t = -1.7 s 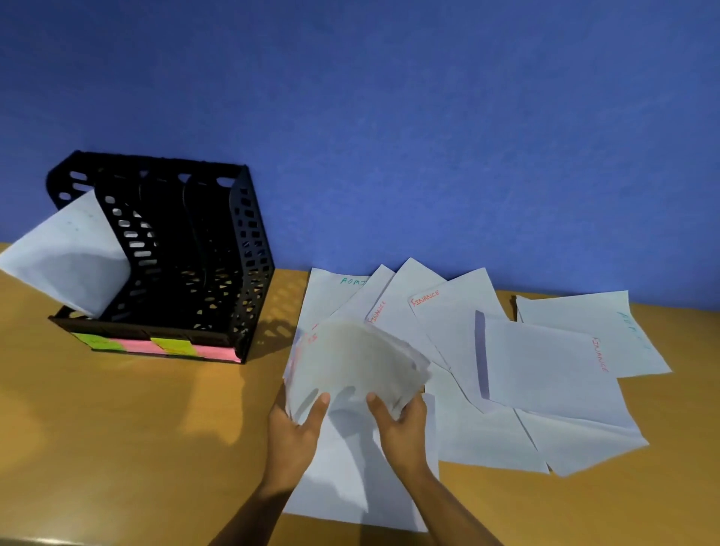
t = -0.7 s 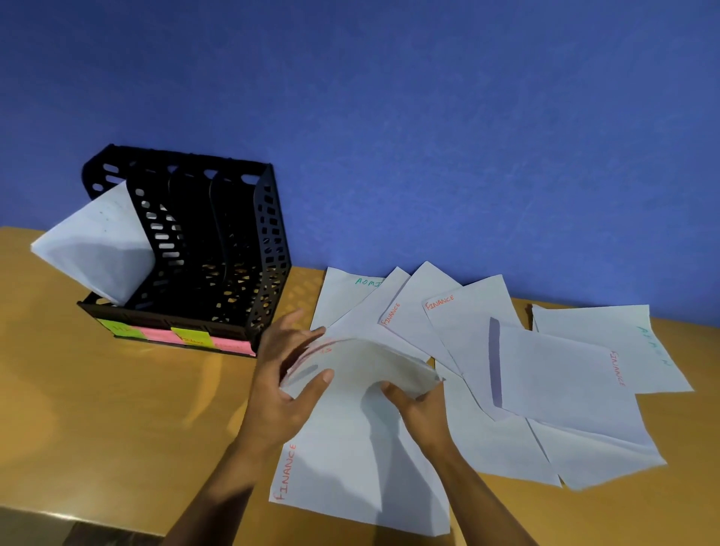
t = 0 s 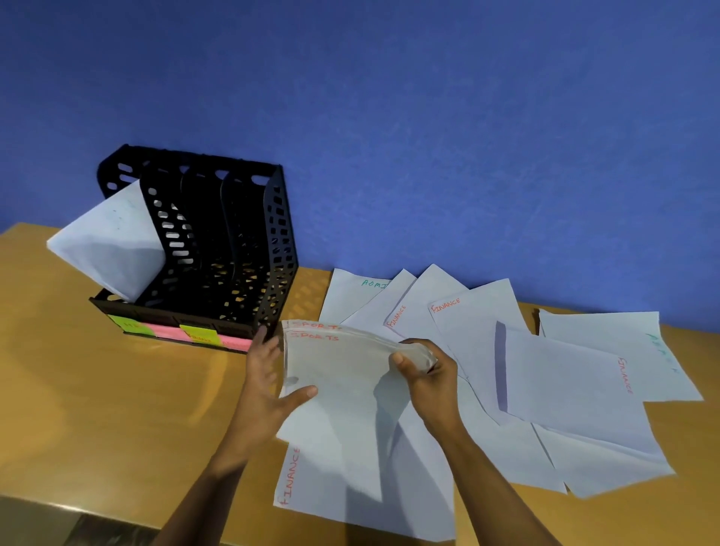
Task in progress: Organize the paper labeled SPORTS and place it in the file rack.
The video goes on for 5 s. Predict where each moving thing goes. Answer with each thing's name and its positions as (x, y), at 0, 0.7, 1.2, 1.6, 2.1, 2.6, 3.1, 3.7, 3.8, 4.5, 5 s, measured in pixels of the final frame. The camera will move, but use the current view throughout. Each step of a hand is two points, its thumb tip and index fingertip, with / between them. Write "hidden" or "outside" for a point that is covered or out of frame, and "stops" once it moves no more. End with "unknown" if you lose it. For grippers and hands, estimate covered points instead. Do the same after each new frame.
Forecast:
stack of SPORTS papers: (347, 392) (359, 365) (374, 360) (353, 372) (349, 375) (324, 350) (192, 345) (87, 299) (68, 270) (121, 193) (132, 177)
left hand: (319, 389)/(276, 327) (320, 353)/(322, 344) (349, 370)/(327, 343) (348, 385)/(307, 341) (331, 370)/(305, 332) (279, 368)/(214, 349) (261, 373)/(225, 339) (87, 332)/(111, 320) (68, 310)/(88, 303) (110, 211)/(117, 201) (109, 198)/(117, 192)
right hand: (394, 356)/(397, 351) (389, 367)/(403, 351) (376, 377)/(392, 353) (375, 383)/(375, 366) (372, 383)/(377, 367) (363, 363)/(362, 354) (233, 366)/(224, 363) (150, 396)/(141, 341) (188, 365)/(193, 322) (239, 365)/(239, 316) (242, 365)/(240, 316)

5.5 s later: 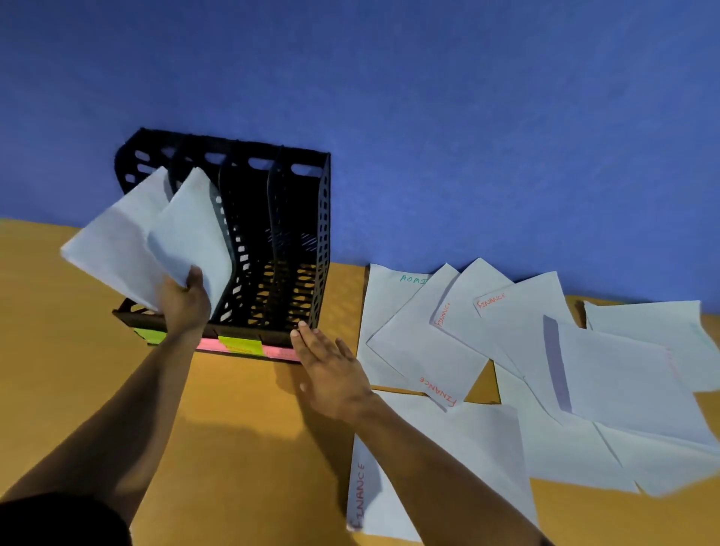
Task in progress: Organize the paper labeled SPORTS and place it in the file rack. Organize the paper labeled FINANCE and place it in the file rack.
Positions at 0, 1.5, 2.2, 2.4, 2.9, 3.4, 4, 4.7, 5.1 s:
stack of SPORTS papers: (193, 239) (194, 262) stops
FINANCE sheet: (450, 464) (459, 476) (442, 449) (421, 433) (393, 420) (427, 398) (492, 381) hidden hidden
FINANCE sheet: (428, 340) (428, 340) (428, 340) (428, 340) (418, 342) (433, 326) (472, 318) (499, 398) (468, 389)
left hand: (196, 266)/(191, 266) (379, 434)/(363, 424) (392, 434)/(368, 408) (372, 444)/(382, 430) (344, 439)/(341, 416) (374, 414)/(363, 387) (413, 386)/(428, 362) (462, 380)/(446, 347) (446, 372)/(419, 346)
right hand: (303, 379)/(296, 329) (505, 459)/(514, 449) (461, 475)/(456, 455) (463, 448)/(462, 438) (452, 392)/(454, 366) (484, 353)/(484, 340) (507, 350)/(497, 353) (507, 370)/(482, 353) (606, 396)/(603, 398)

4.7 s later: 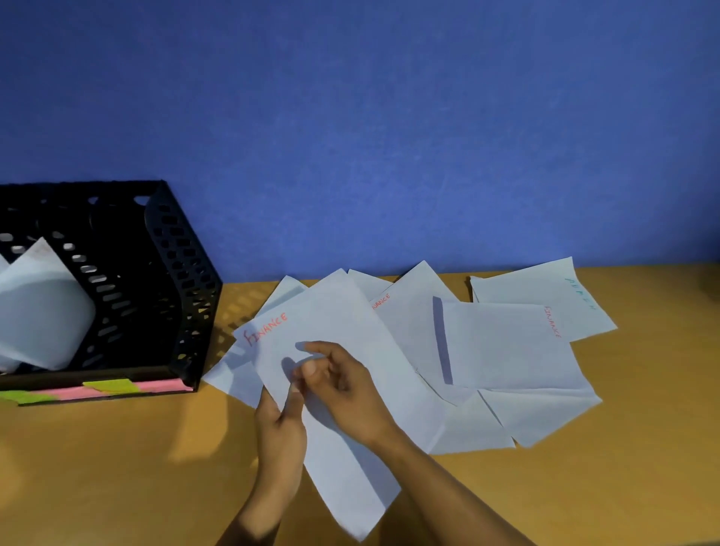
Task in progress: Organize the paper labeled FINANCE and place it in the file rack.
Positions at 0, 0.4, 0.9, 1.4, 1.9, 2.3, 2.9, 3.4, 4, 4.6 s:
FINANCE sheet: (343, 388) (338, 383) (325, 392) (330, 393) (276, 352) (256, 353) (294, 495) (238, 361) hidden hidden
FINANCE sheet: (509, 346) (509, 346) (511, 346) (506, 344) (358, 377) (345, 393) (330, 401) (329, 409) (300, 402) (301, 401)
FINANCE sheet: (414, 315) (414, 315) (414, 315) (414, 315) (414, 315) (414, 315) (414, 315) (414, 315) (414, 315) (437, 327)
left hand: (296, 379)/(282, 351) (294, 374)/(271, 353) (283, 383)/(271, 371) (285, 379)/(269, 366) (287, 381)/(281, 371) (272, 373)/(272, 364) (253, 386)/(266, 388) (264, 385)/(262, 370) (268, 400)/(251, 384) (267, 397)/(248, 378)
right hand: (304, 364)/(302, 350) (464, 364)/(461, 366) (461, 373)/(463, 385) (463, 378)/(471, 380) (424, 439)/(408, 439) (425, 422)/(419, 431) (407, 421)/(385, 423) (397, 408)/(386, 385) (432, 393)/(434, 377) (449, 391)/(459, 390)

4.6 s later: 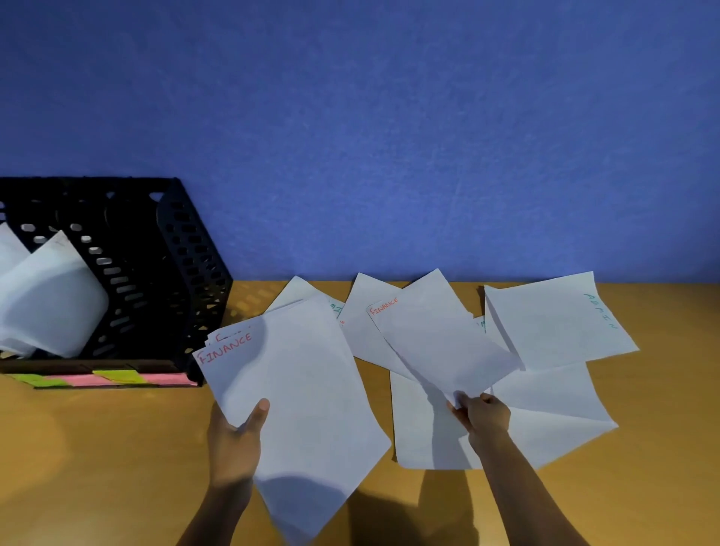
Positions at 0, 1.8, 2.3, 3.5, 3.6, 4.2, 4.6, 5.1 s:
FINANCE sheet: (444, 338) (283, 408) (282, 393) (271, 396) (265, 397) hidden hidden hidden
FINANCE sheet: (362, 315) (362, 315) (362, 315) (374, 336) (346, 349) (304, 405) (287, 421) (237, 411)
left hand: (264, 399)/(247, 378) (232, 391)/(235, 374) (267, 402)/(242, 386) (266, 399)/(255, 387) (261, 397)/(253, 391) (242, 409)/(258, 412) (275, 415)/(266, 405) (229, 414)/(225, 386)
right hand: (453, 405)/(463, 404) (355, 444)/(352, 432) (387, 411)/(405, 402) (392, 417)/(399, 410) (370, 437)/(381, 428) (350, 488)/(342, 468) (334, 486)/(346, 491) (333, 398)/(358, 347)

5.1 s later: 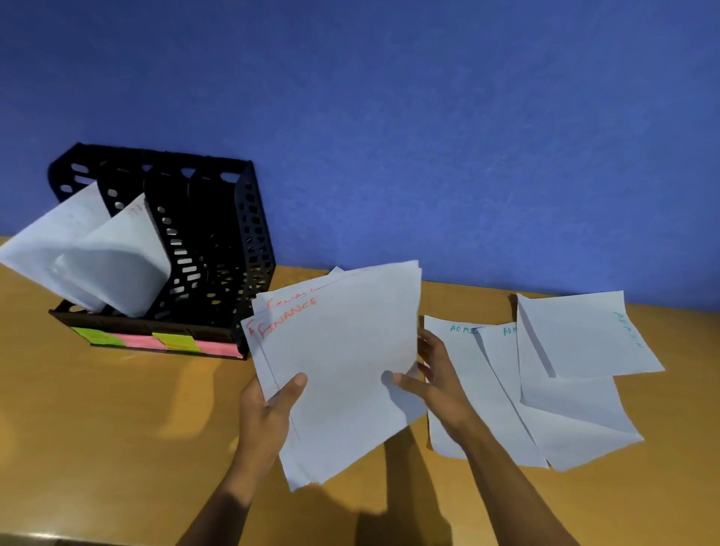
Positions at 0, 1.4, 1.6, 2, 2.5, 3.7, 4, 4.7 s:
FINANCE sheet: (340, 366) (285, 374) (283, 386) (294, 372) (284, 369) (231, 301) (147, 272) (112, 199)
left hand: (301, 378)/(297, 352) (261, 385)/(236, 363) (253, 380)/(221, 360) (276, 376)/(261, 355) (261, 380)/(249, 364) (244, 371)/(215, 314) (162, 311)/(131, 268) (62, 226)/(63, 199)
right hand: (390, 376)/(411, 333) (308, 384)/(321, 357) (321, 382)/(334, 358) (316, 373)/(326, 342) (311, 368)/(315, 344) (226, 319)/(228, 309) (103, 309)/(122, 289) (176, 363)/(201, 322)

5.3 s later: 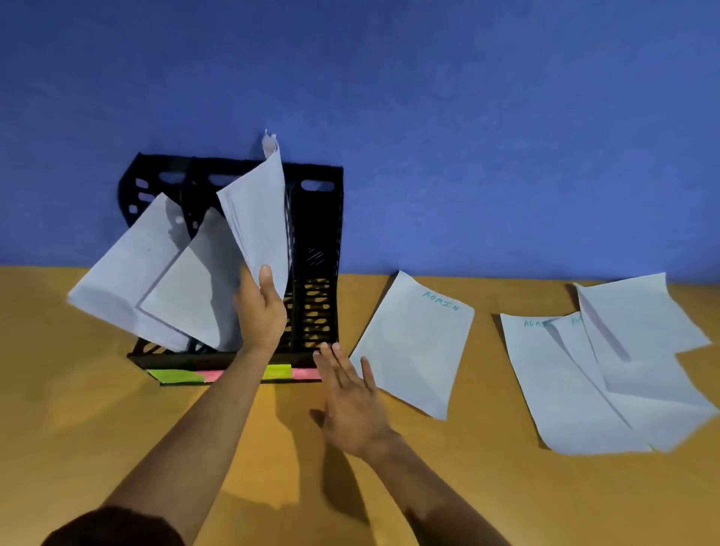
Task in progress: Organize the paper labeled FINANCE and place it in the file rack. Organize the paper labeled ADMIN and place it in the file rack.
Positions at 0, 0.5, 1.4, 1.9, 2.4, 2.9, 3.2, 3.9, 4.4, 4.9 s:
FINANCE sheet: (261, 223) (263, 278) (238, 293) stops
ADMIN sheet: (416, 342) (416, 342) (414, 339) (437, 406) (455, 417) (449, 417) (453, 463) (442, 480) (460, 490) (463, 489)
ADMIN sheet: (560, 388) (560, 388) (560, 388) (560, 388) (559, 386) (530, 380) (491, 394) (477, 405) (485, 408) (477, 468)
ADMIN sheet: (647, 411) (647, 411) (647, 411) (647, 411) (647, 411) (647, 411) (647, 411) outside outside (717, 377)
left hand: (263, 266)/(261, 251) (281, 319)/(250, 292) (386, 421)/(390, 422) (400, 391)/(414, 401) (434, 410)/(431, 396) (450, 401)/(425, 365) (474, 397)/(440, 377) (464, 414)/(432, 381) (479, 418)/(451, 385) (482, 410)/(453, 392)
right hand: (310, 406)/(317, 349) (312, 408)/(317, 350) (435, 403)/(442, 401) (505, 477)/(504, 465) (572, 464)/(568, 426) (547, 437)/(523, 412) (514, 448)/(493, 427) (673, 453)/(655, 418) (617, 472)/(596, 434) (535, 452)/(517, 439)

